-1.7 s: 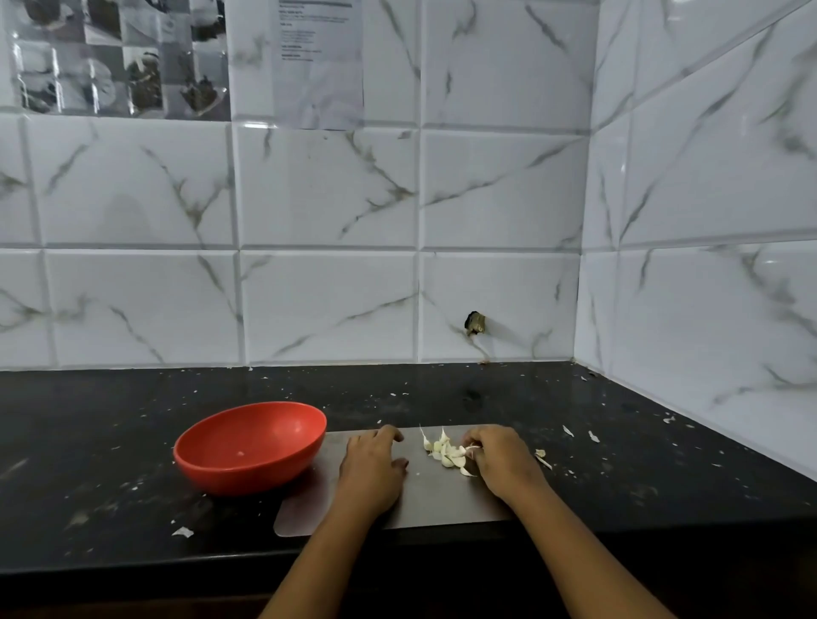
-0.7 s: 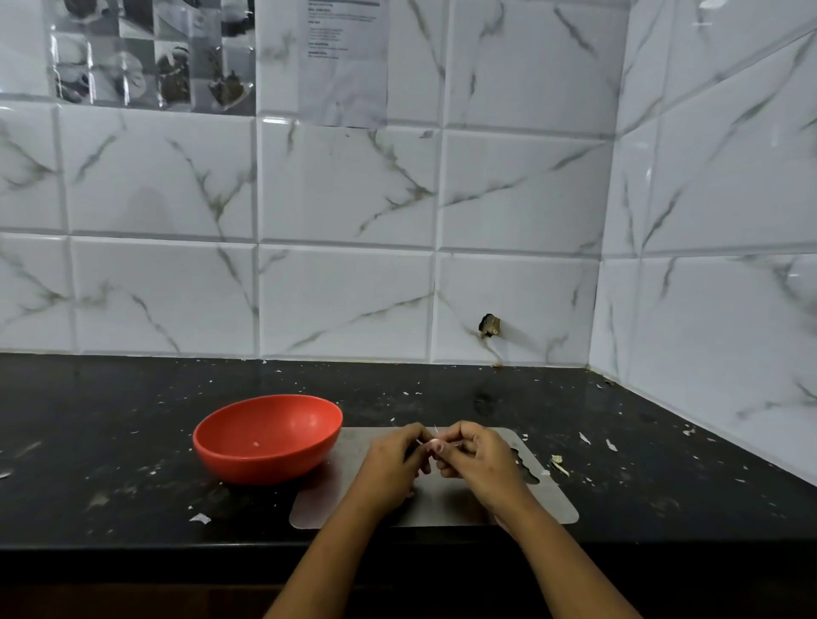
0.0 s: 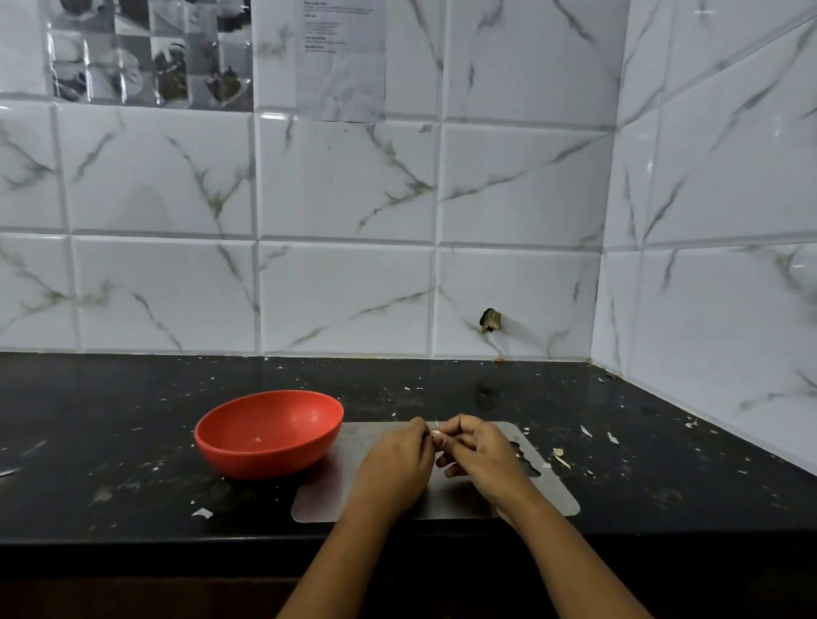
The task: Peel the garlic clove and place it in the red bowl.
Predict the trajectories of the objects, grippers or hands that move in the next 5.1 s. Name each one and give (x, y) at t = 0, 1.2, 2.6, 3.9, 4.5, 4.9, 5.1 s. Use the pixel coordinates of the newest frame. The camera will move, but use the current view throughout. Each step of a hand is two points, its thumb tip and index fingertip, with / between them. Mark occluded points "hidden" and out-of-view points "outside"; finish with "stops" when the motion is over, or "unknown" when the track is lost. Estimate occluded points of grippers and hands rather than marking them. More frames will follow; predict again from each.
left hand: (432, 431)/(428, 442) (440, 431)/(436, 429) (429, 436)/(431, 436) (434, 437)/(440, 438) (419, 428)/(427, 423) (431, 433)/(438, 434) (429, 436)/(437, 440)
right hand: (434, 434)/(432, 438) (438, 429)/(434, 426) (435, 439)/(435, 438) (441, 431)/(430, 430) (449, 424)/(444, 423) (436, 437)/(436, 431) (434, 438)/(436, 433)

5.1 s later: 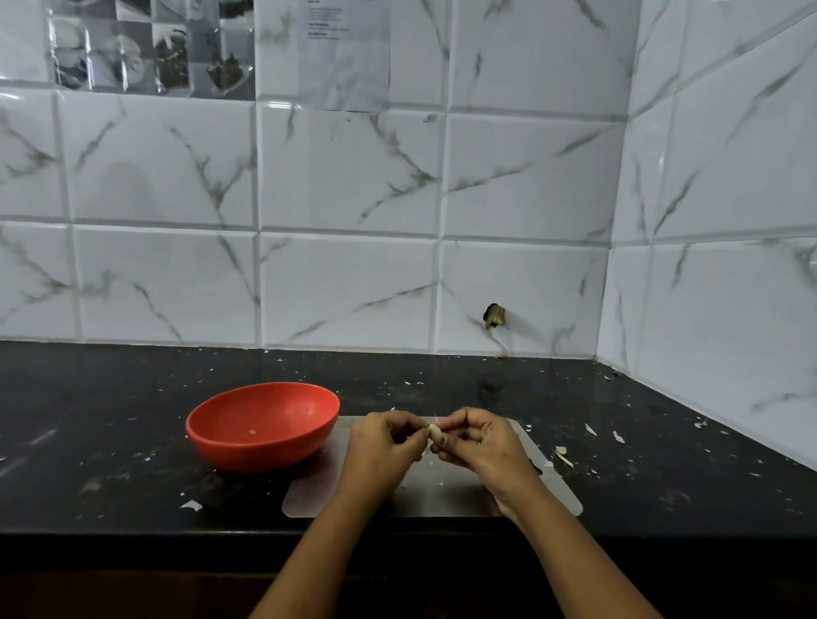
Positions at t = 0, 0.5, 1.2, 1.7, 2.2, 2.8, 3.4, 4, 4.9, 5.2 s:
garlic clove: (435, 431) (433, 436) (439, 429) (440, 425) (436, 425) (434, 426) (434, 430) (421, 418) (432, 428) (438, 426)
left hand: (427, 432)/(434, 437) (422, 440)/(426, 445) (409, 436)/(417, 438) (432, 438)/(437, 424) (430, 434)/(445, 422) (430, 430)/(444, 421) (430, 436)/(443, 440) (416, 420)/(430, 425) (433, 438)/(425, 420) (433, 432)/(437, 420)

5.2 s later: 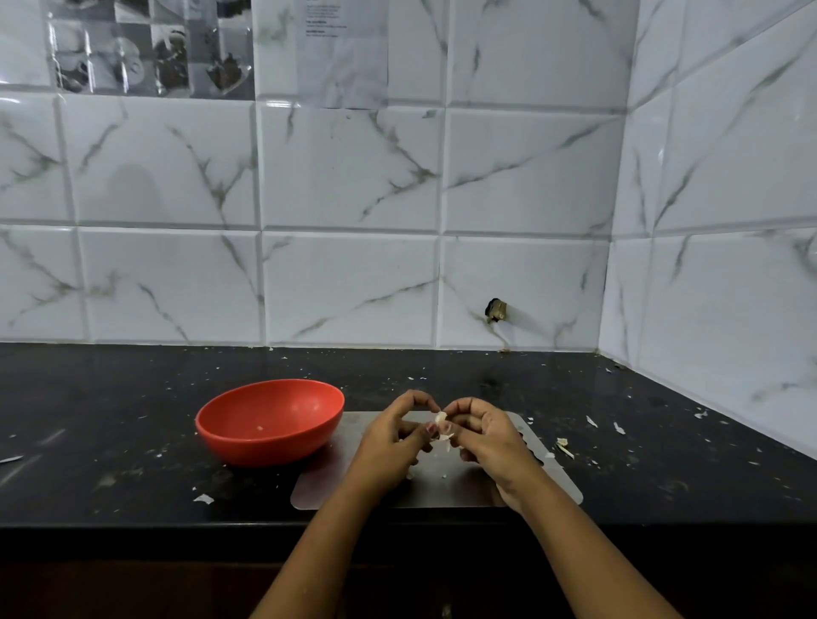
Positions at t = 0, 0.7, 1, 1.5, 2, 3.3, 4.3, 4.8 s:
left hand: (436, 425)/(440, 412) (436, 426)/(438, 420) (438, 429)/(438, 422) (438, 435)/(437, 428) (431, 432)/(435, 431) (437, 424)/(440, 423) (434, 428)/(435, 433) (432, 421)/(435, 420)
right hand: (434, 422)/(439, 415) (439, 428)/(431, 419) (439, 430)/(432, 419) (439, 432)/(434, 423) (437, 429)/(430, 416) (441, 425)/(438, 419) (453, 419)/(449, 412) (444, 428)/(443, 407)

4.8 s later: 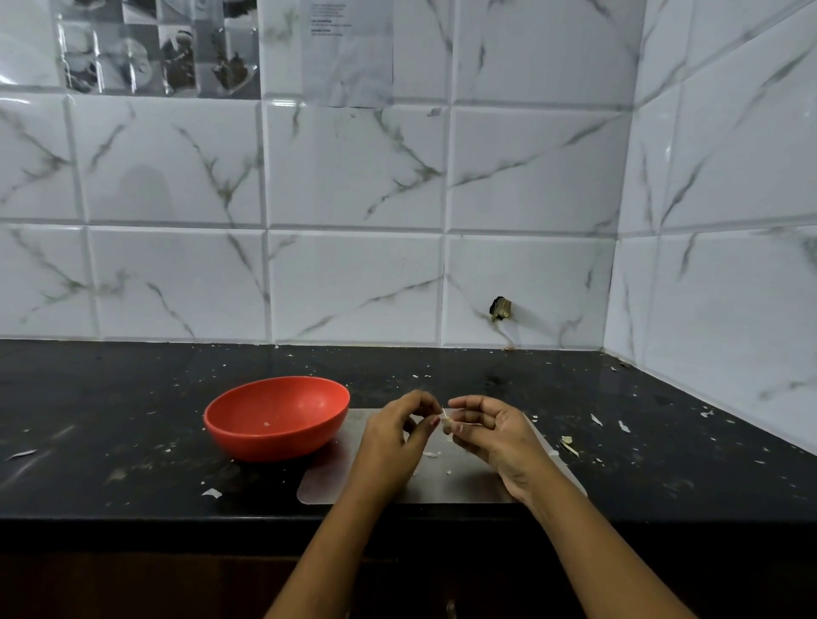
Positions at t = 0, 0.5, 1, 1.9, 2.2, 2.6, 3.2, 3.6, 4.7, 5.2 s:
right hand: (448, 426)/(448, 405) (444, 431)/(444, 412) (444, 428)/(447, 415) (443, 428)/(445, 416) (445, 420)/(444, 412) (445, 425)/(441, 417) (445, 430)/(437, 425) (442, 433)/(437, 429) (439, 430)/(444, 417) (441, 426)/(434, 426)

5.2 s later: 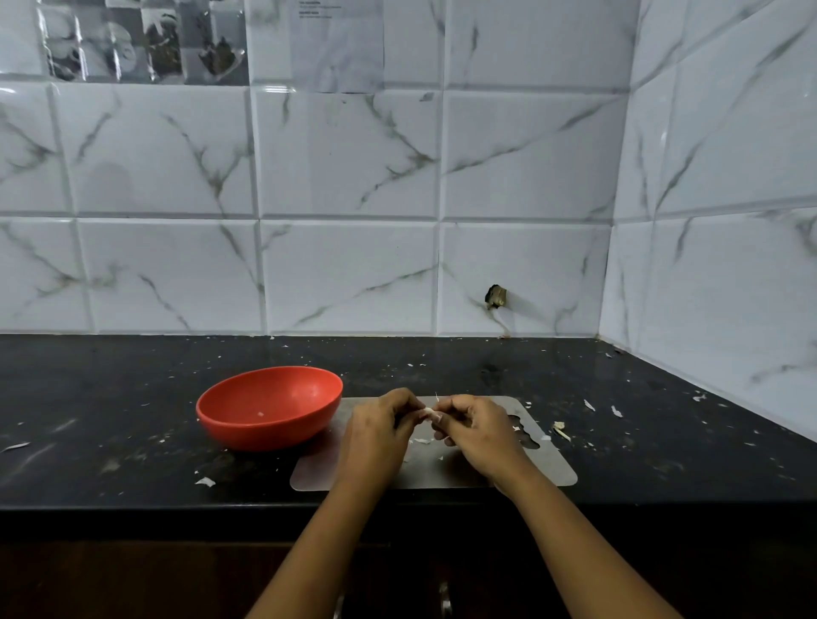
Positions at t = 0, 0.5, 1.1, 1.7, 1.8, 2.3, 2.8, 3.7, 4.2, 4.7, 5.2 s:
garlic clove: (429, 412) (429, 413) (426, 416) (415, 402) (407, 393) (416, 396) (431, 410) (436, 416) (437, 416) (437, 404) (437, 412)
left hand: (423, 413)/(421, 413) (421, 413)/(420, 416) (422, 410)/(428, 407) (418, 404)/(423, 402) (408, 394)/(414, 392) (415, 394)/(418, 394) (432, 410)/(435, 403) (436, 414)/(438, 409) (437, 416)/(434, 413) (436, 401)/(443, 424) (434, 414)/(445, 411)
right hand: (433, 413)/(426, 412) (437, 416)/(428, 423) (438, 412)/(427, 417) (440, 413)/(433, 423) (440, 413)/(433, 423) (453, 399)/(447, 396) (566, 423)/(554, 412) (537, 417)/(527, 410) (457, 404)/(455, 395) (439, 412)/(443, 398) (434, 422)/(440, 407)

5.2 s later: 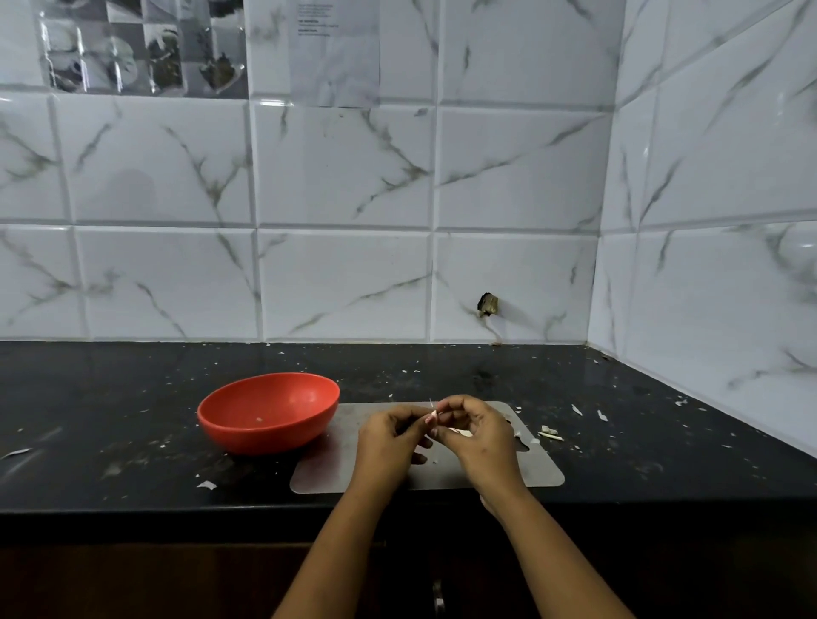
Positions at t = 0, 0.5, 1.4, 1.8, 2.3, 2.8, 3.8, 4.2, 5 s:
left hand: (428, 419)/(439, 416) (426, 413)/(437, 411) (424, 403)/(433, 425) (419, 403)/(422, 434) stops
right hand: (428, 426)/(434, 411) (429, 418)/(431, 410) (428, 415)/(428, 441) (426, 417)/(421, 440) (424, 422)/(416, 426) (418, 431)/(429, 430) (418, 428)/(431, 430) stops

